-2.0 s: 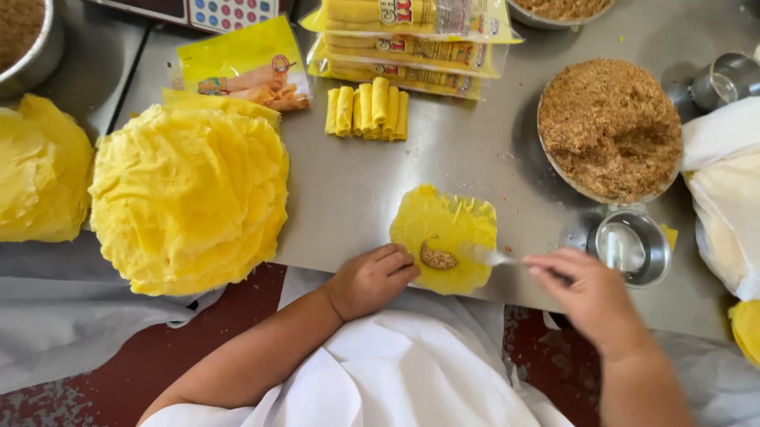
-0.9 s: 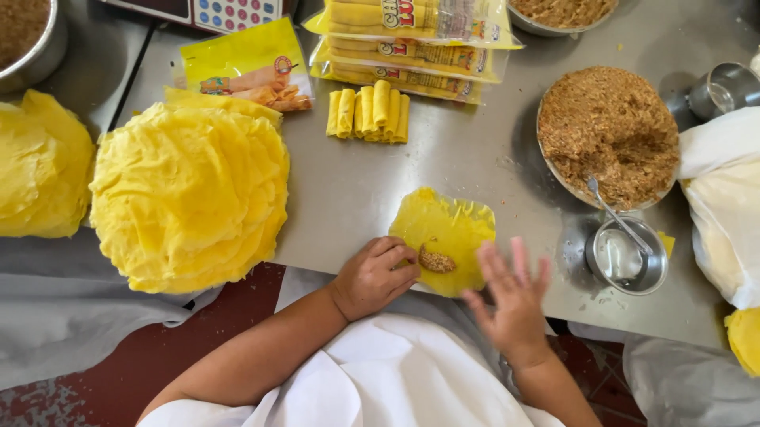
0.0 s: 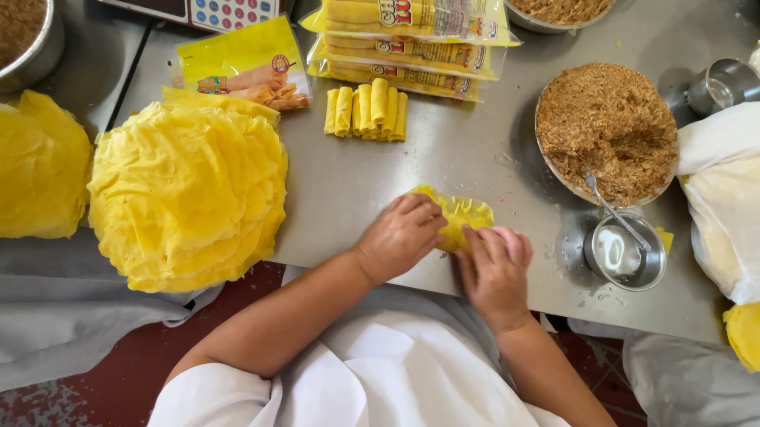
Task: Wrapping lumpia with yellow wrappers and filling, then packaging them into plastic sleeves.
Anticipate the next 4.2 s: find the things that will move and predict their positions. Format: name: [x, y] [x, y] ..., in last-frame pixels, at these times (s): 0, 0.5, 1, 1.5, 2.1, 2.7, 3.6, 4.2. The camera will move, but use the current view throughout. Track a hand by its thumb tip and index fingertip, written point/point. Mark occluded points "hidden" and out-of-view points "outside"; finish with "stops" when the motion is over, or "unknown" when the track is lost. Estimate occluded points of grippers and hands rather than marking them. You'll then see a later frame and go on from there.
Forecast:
yellow lumpia wrapper with filling: [455, 222] [446, 225] [443, 223] [446, 218] [448, 219] [450, 211] [455, 201] [450, 222]
left hand: [444, 236]/[445, 223] [415, 248]/[415, 230] [400, 237]/[404, 236] [428, 238]/[429, 231] [436, 242]/[440, 231] [436, 232]/[442, 217] [442, 197]/[441, 191] [442, 233]/[439, 220]
right hand: [457, 252]/[464, 228] [465, 255]/[466, 243] [483, 263]/[476, 249] [444, 262]/[439, 240] [436, 253]/[447, 220] [461, 236]/[456, 221] [468, 205]/[465, 197] [451, 230]/[451, 216]

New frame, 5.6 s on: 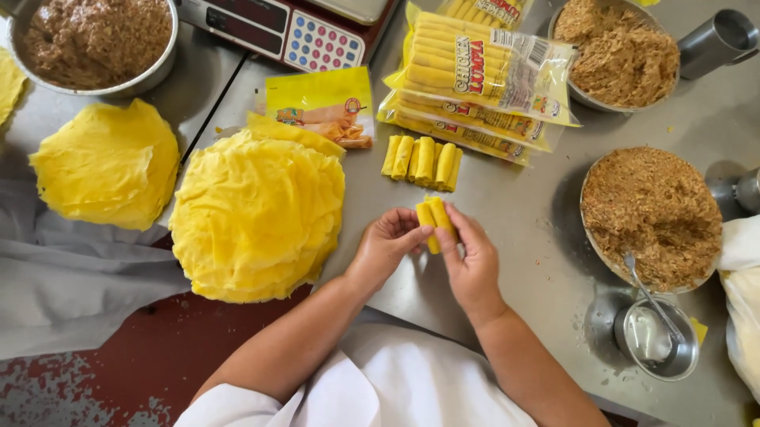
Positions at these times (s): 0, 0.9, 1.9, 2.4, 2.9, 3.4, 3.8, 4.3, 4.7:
bunch of yellow lumpia rolls: [436, 222] [476, 232] [475, 227] [501, 220] [504, 219] [500, 224] [462, 236] [399, 237] [385, 225]
left hand: [431, 228]/[424, 220] [415, 170]/[414, 156] [444, 157]/[426, 136] [446, 186]/[434, 139] [478, 229]/[467, 164] [480, 232]/[475, 172] [483, 240]/[480, 225] [424, 225]/[416, 220] [404, 216]/[394, 216]
right hand: [441, 228]/[447, 204] [474, 245]/[486, 216] [468, 242]/[492, 210] [492, 235]/[522, 205] [503, 233]/[540, 202] [488, 243]/[533, 209] [451, 259]/[498, 219] [438, 171]/[432, 154] [427, 169]/[420, 162]

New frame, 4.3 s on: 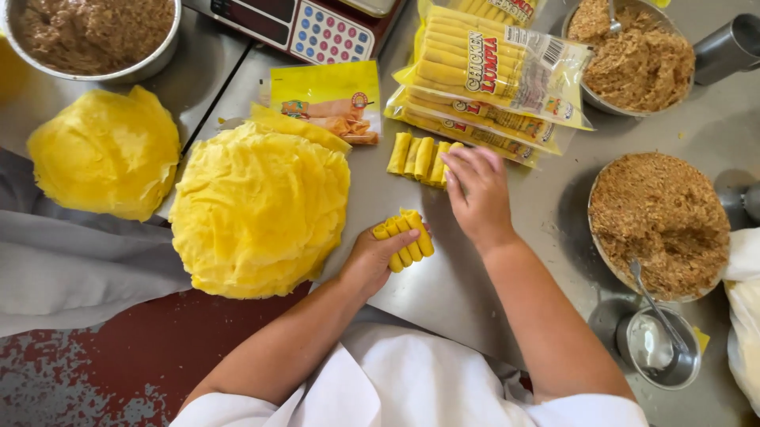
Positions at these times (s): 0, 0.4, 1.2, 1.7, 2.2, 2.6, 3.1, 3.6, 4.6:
bunch of yellow lumpia rolls: [404, 238] [390, 225] [400, 227] [387, 241] [391, 234] [414, 246] [439, 252] [443, 264] [553, 246]
left hand: [430, 227]/[421, 221] [409, 217]/[399, 216] [417, 216]/[413, 210] [398, 231]/[394, 229] [403, 227]/[399, 219] [426, 239]/[423, 229] [449, 252]/[444, 241] [457, 263]/[449, 253] [582, 227]/[568, 236]
right hand: [446, 172]/[440, 155] [434, 169]/[426, 161] [417, 238]/[423, 194] [422, 173]/[408, 159] [448, 180]/[445, 157] [461, 229]/[472, 192] [474, 243]/[491, 235] [481, 257]/[482, 240] [525, 264]/[582, 226]

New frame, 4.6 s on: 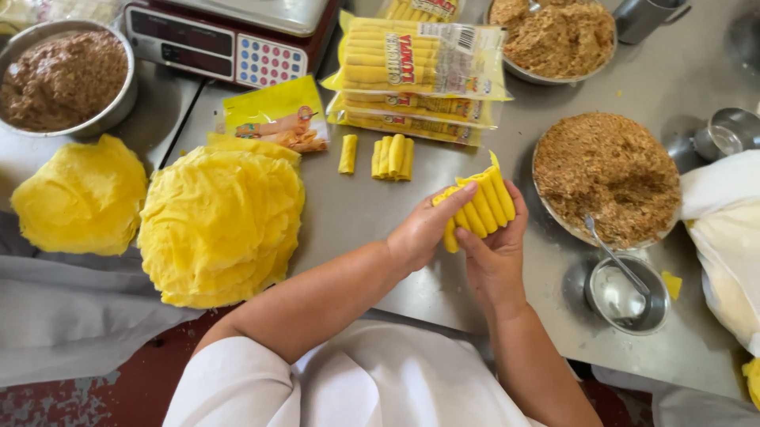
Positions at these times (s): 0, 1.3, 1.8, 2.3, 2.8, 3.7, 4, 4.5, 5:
bunch of yellow lumpia rolls: [477, 206] [571, 323] [559, 343] [569, 395] [524, 389] [477, 301] [475, 302] [475, 302] hidden
chicken lumpia plastic sleeve: [416, 59] [426, 30] [443, 142] [462, 260] [468, 269] [463, 267] [464, 266] [458, 269] [440, 272]
left hand: [486, 179]/[489, 194] [419, 13]/[431, 7] unknown
right hand: [459, 228]/[507, 185] [560, 343]/[604, 311] [548, 362]/[592, 332] [555, 412]/[602, 391] [513, 409]/[540, 357] [489, 350]/[502, 313] [489, 346]/[499, 309] [509, 353]/[504, 358] [487, 283]/[478, 266]

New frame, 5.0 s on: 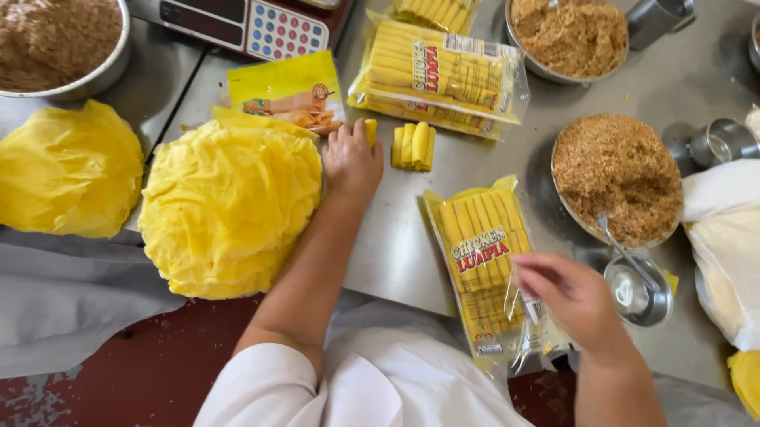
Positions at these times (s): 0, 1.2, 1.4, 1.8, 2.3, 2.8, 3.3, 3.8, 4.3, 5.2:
small bunch of yellow lumpia rolls: [369, 133] [383, 158] [385, 170] [408, 171] [390, 202] [380, 218] [417, 217] [459, 227] [613, 311] [545, 319]
chicken lumpia plastic sleeve: [488, 269] [488, 269] [488, 269] [488, 269] [488, 269] [488, 269] [488, 269] [488, 269] [488, 269] [502, 260]
left hand: [379, 143]/[361, 121] [382, 155]/[360, 130] [384, 168]/[365, 142] [396, 173]/[379, 143] [380, 186]/[385, 178] [376, 192]/[381, 188] [408, 197]/[414, 190] [453, 208]/[454, 189] [609, 327]/[640, 286] [541, 359]/[580, 359]
right hand: [526, 280]/[516, 263] [419, 151]/[400, 140] [422, 155]/[412, 147] [425, 161]/[421, 135] [388, 213]/[388, 182] [450, 171]/[454, 150] [435, 217]/[434, 189] [448, 248]/[476, 205] [625, 344]/[627, 285] [527, 322]/[534, 302]

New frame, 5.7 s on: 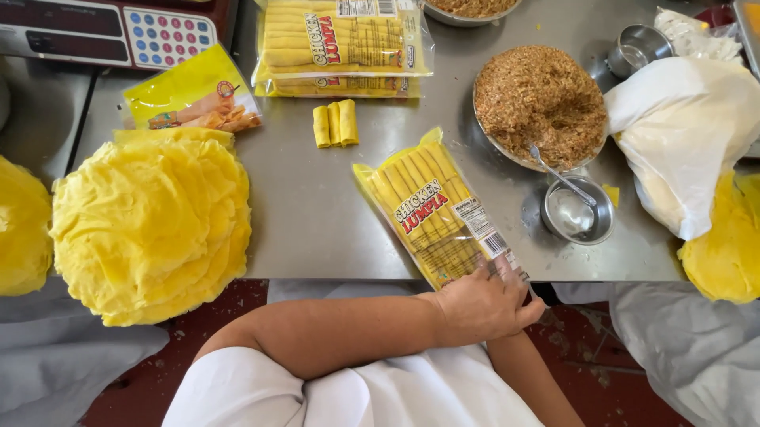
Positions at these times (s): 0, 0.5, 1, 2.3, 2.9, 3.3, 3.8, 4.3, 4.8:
chicken lumpia plastic sleeve: [435, 217] [436, 220] [435, 218] [436, 226] [436, 226] [436, 226] [436, 226] [441, 230] [448, 229]
left hand: [495, 306]/[544, 296] [504, 310]/[524, 302] [498, 312]/[522, 306] [340, 90]/[343, 89] [265, 80]/[263, 78] [259, 74]/[262, 73] [277, 86]/[238, 65] [398, 158]/[400, 165] [382, 164]/[393, 169]
right hand: [422, 232]/[432, 220] [461, 243]/[464, 237] [476, 326]/[476, 312] [521, 318]/[507, 308] [429, 62]/[433, 64] [424, 55]/[426, 60] [465, 143]/[463, 125] [501, 305]/[466, 300] [500, 280]/[488, 283]

